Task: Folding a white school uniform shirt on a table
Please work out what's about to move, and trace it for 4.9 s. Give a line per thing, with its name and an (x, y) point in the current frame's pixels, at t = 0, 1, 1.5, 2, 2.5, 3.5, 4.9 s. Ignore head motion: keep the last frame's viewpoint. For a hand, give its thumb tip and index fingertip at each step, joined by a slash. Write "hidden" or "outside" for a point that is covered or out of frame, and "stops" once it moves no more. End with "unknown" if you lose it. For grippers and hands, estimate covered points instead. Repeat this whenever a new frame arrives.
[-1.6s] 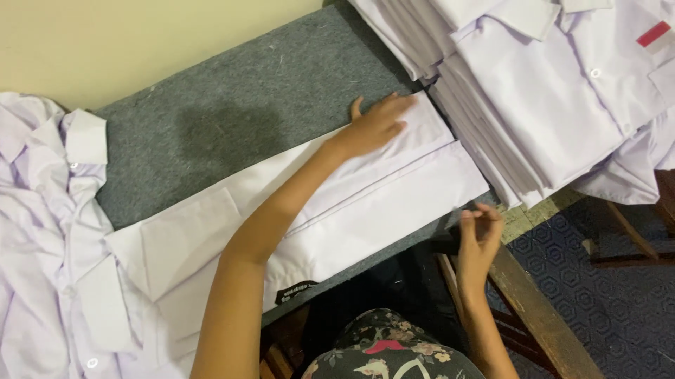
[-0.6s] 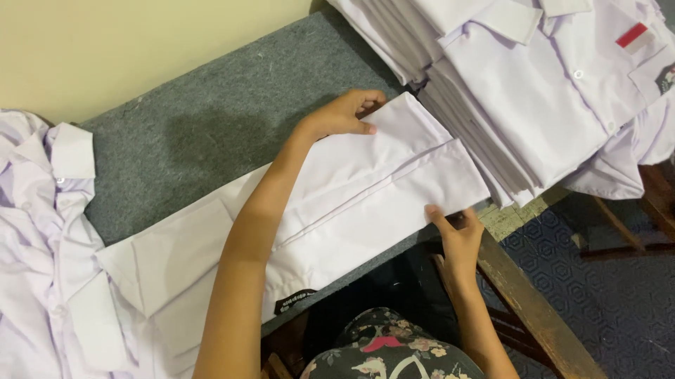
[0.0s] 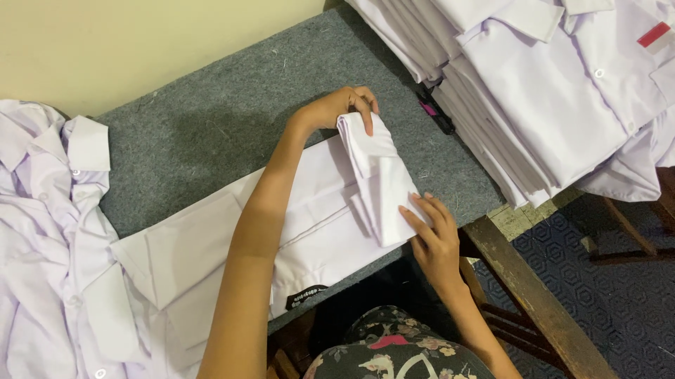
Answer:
left hand: (366, 132)/(374, 131) (365, 138)/(374, 118) (407, 166)/(398, 161) (385, 120)/(382, 127) (390, 136)/(388, 128) (354, 177)/(344, 166) (346, 183)/(347, 180)
right hand: (412, 224)/(404, 210) (410, 200)/(406, 189) (404, 191)/(415, 190) (389, 207)/(385, 189) (376, 208)/(370, 187) (360, 193)/(360, 176) (369, 175)/(370, 167)

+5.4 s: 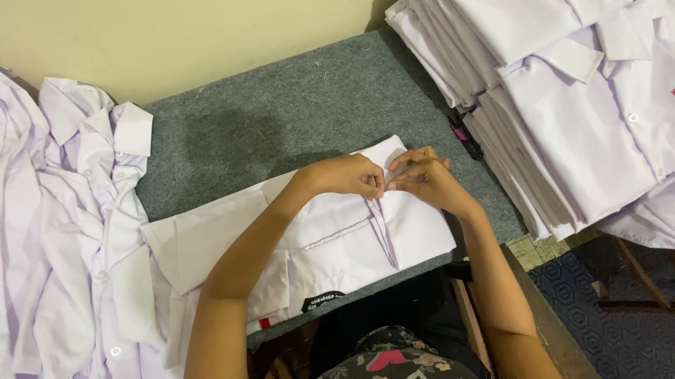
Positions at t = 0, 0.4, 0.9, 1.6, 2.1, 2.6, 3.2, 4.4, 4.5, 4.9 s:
left hand: (376, 199)/(376, 197) (337, 153)/(357, 118) (397, 135)/(389, 141) (406, 139)/(391, 136) (398, 141)/(393, 139) (398, 146)/(391, 140) (401, 190)/(418, 173) (364, 189)/(363, 190) (353, 156)/(354, 158) (389, 178)/(398, 154)
right hand: (391, 190)/(388, 185) (469, 142)/(470, 158) (449, 249)/(443, 243) (421, 256)/(415, 238) (406, 235)/(392, 218) (398, 245)/(382, 222) (430, 251)/(419, 260) (450, 246)/(443, 253) (441, 252)/(439, 245) (437, 252)/(420, 241)

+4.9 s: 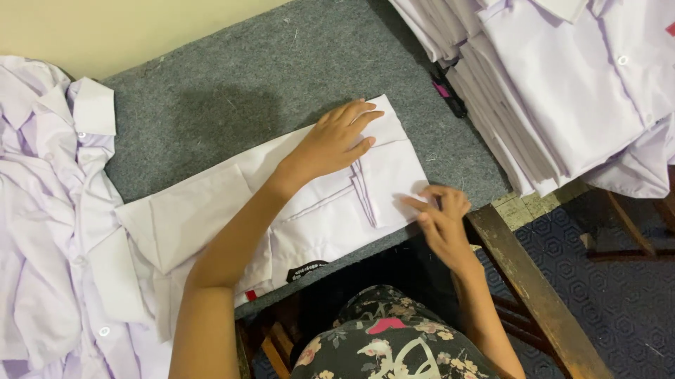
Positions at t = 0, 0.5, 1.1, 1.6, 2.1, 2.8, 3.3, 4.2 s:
left hand: (368, 141)/(376, 115) (348, 118)/(347, 98) (352, 120)/(356, 110) (395, 182)/(407, 144) (395, 187)/(405, 144) (396, 186)/(406, 144) (401, 156)/(399, 116) (365, 117)/(385, 83)
right hand: (419, 214)/(403, 204) (410, 216)/(408, 229) (411, 223)/(401, 219) (396, 198)/(404, 194) (470, 176)/(481, 174) (406, 236)/(406, 240) (421, 220)/(422, 197) (410, 202)/(421, 200)

